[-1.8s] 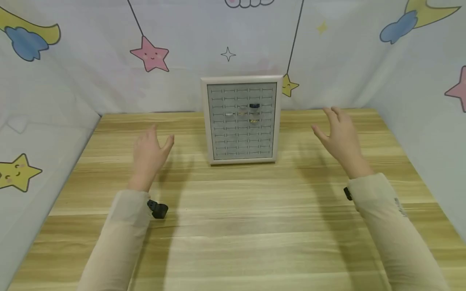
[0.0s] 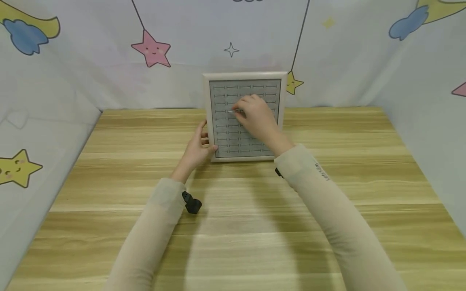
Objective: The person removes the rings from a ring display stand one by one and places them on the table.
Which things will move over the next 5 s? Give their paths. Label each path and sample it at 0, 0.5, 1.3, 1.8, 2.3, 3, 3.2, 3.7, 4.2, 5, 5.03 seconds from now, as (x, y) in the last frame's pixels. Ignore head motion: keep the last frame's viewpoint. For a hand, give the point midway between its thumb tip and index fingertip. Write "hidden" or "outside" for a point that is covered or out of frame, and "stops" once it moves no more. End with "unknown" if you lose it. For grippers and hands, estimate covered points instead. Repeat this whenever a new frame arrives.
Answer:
silver ring: (231, 112) (231, 111) (231, 111) (240, 102) (281, 95) (324, 129) (322, 137) (321, 144) stops
right hand: (229, 112) (227, 112) (229, 112) (238, 102) (276, 95) (318, 128) (316, 136) (316, 142) (321, 137) (292, 102) (289, 102)

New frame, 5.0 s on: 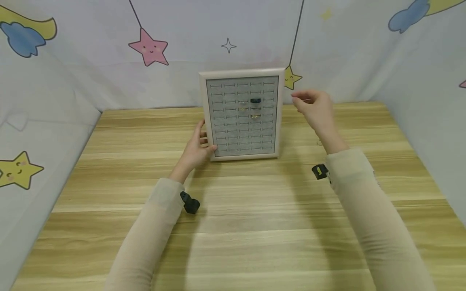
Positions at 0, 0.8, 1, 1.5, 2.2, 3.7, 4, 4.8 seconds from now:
thin silver ring: (243, 103) (243, 103) (243, 103) (241, 101) (243, 100) (323, 113) (332, 133) (332, 140)
right hand: (287, 99) (240, 102) (239, 103) (239, 104) (238, 101) (318, 112) (325, 130) (328, 136)

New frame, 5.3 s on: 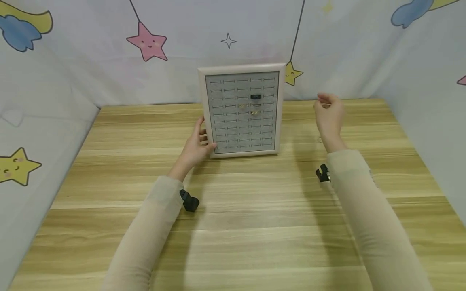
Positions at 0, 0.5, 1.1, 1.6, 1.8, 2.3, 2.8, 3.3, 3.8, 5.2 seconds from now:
thin gold ring: (242, 106) (242, 106) (243, 105) (242, 106) (242, 105) (252, 97) (303, 92) (330, 116) (337, 138) hidden
right hand: (311, 99) (258, 96) (238, 106) (237, 107) (237, 107) (249, 96) (300, 89) (327, 113) (331, 134) (306, 86)

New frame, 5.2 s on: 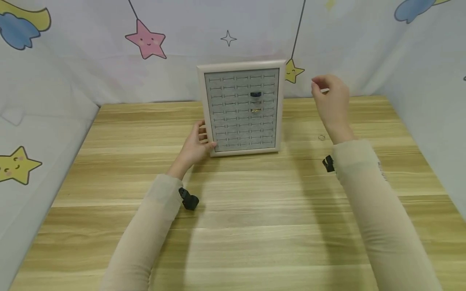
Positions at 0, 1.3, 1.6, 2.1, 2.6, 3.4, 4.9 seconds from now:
black ring: (256, 94) (255, 95) (256, 94) (256, 94) (256, 95) (306, 100) (352, 135)
right hand: (307, 83) (252, 96) (254, 97) (255, 97) (255, 97) (298, 100) (346, 133)

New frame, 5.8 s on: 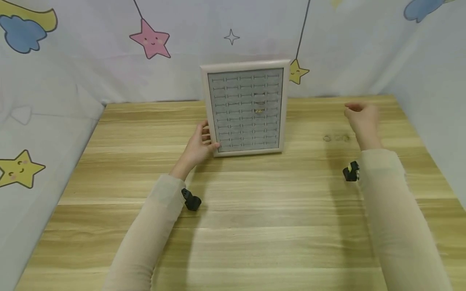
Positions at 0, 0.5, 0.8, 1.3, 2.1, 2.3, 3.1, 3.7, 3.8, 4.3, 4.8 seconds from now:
thin bronze ring: (259, 103) (259, 103) (259, 103) (259, 103) (260, 102) (261, 102) (270, 100) (306, 101) (310, 106) (316, 127) (316, 136)
right hand: (339, 107) (290, 91) (267, 100) (256, 106) (258, 104) (259, 103) (267, 98) (299, 99) (303, 103) (311, 125) (312, 133)

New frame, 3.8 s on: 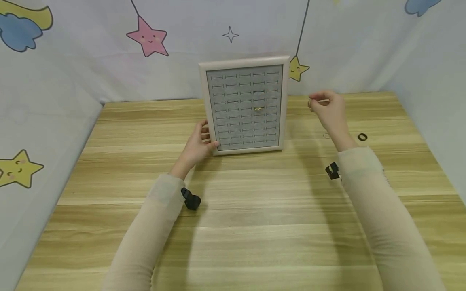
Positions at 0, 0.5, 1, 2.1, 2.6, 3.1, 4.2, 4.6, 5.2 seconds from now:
thin bronze ring: (310, 103) (317, 124) (316, 133) hidden (313, 134) stops
gold ring with ornament: (258, 108) (258, 108) (258, 108) (258, 108) (258, 108) (258, 108) (283, 104) (307, 124) hidden
right hand: (303, 100) (311, 123) (312, 131) (287, 99) (259, 108) (253, 110) (279, 104) (302, 121) unknown

